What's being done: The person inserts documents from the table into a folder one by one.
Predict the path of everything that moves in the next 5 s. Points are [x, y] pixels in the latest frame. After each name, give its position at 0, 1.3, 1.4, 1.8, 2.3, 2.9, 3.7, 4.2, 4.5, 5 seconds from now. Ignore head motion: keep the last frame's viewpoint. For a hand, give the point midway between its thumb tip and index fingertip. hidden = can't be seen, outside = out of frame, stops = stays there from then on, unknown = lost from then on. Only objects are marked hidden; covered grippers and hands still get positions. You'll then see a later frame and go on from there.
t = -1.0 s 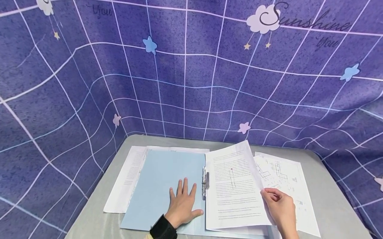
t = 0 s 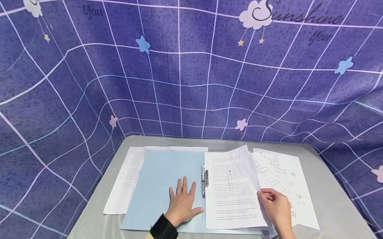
right hand: [256, 192] [255, 193] [252, 192] [233, 198] [222, 205] [222, 206] [222, 207] [227, 201] [246, 187] [277, 181]

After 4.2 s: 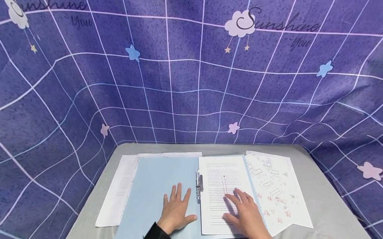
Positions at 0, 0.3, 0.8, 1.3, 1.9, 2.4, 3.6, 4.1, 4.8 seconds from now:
right hand: [221, 205] [240, 189] [269, 182] [289, 184] [293, 187] [290, 188] [290, 187] [293, 190] [294, 189]

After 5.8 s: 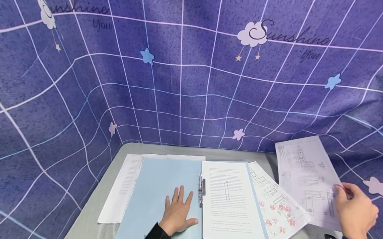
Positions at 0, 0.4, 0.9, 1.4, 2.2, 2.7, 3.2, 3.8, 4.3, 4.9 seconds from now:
technical drawing sheet: [309, 183] [327, 181] [327, 182] [311, 185] [278, 191] [260, 192] [244, 193] [233, 195] [231, 197] [229, 198]
right hand: [339, 186] [356, 185] [367, 187] [343, 188] [305, 191] [286, 191] [267, 191] [254, 191] [251, 192] [248, 194]

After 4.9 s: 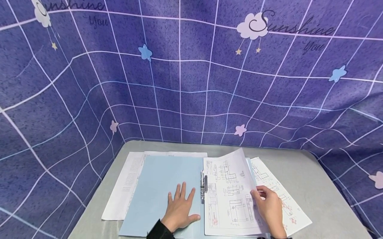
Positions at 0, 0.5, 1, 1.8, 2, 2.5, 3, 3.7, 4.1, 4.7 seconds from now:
drawing sheet with many red stamps: [271, 184] [271, 184] [271, 184] [271, 184] [271, 184] [271, 184] [271, 184] [271, 184] [271, 184] [259, 190]
right hand: [250, 190] [250, 194] [252, 193] [252, 192] [257, 192] [270, 191] [281, 191] [279, 192] [276, 192] [275, 192]

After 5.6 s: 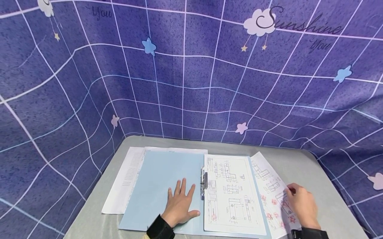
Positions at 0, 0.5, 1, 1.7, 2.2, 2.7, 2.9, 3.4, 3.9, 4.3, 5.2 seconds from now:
drawing sheet with many red stamps: [273, 195] [283, 192] [296, 189] [300, 186] [297, 184] [298, 184] [296, 184] [278, 180] [260, 179] [254, 180] [246, 180]
right hand: [283, 190] [300, 190] [325, 189] [332, 190] [331, 189] [333, 190] [330, 189] [306, 185] [284, 183] [275, 183] [268, 182]

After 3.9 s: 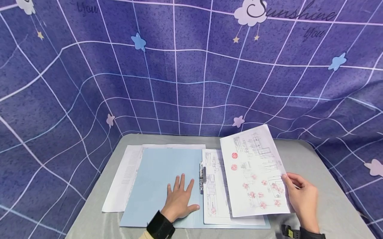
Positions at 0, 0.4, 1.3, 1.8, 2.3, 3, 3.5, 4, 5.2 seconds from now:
drawing sheet with many red stamps: [255, 173] [248, 173] [242, 174] [236, 176] [231, 181] [230, 182] stops
right hand: [281, 175] [272, 175] [265, 175] [258, 177] [252, 180] [251, 182] [251, 186] [251, 187] [225, 194]

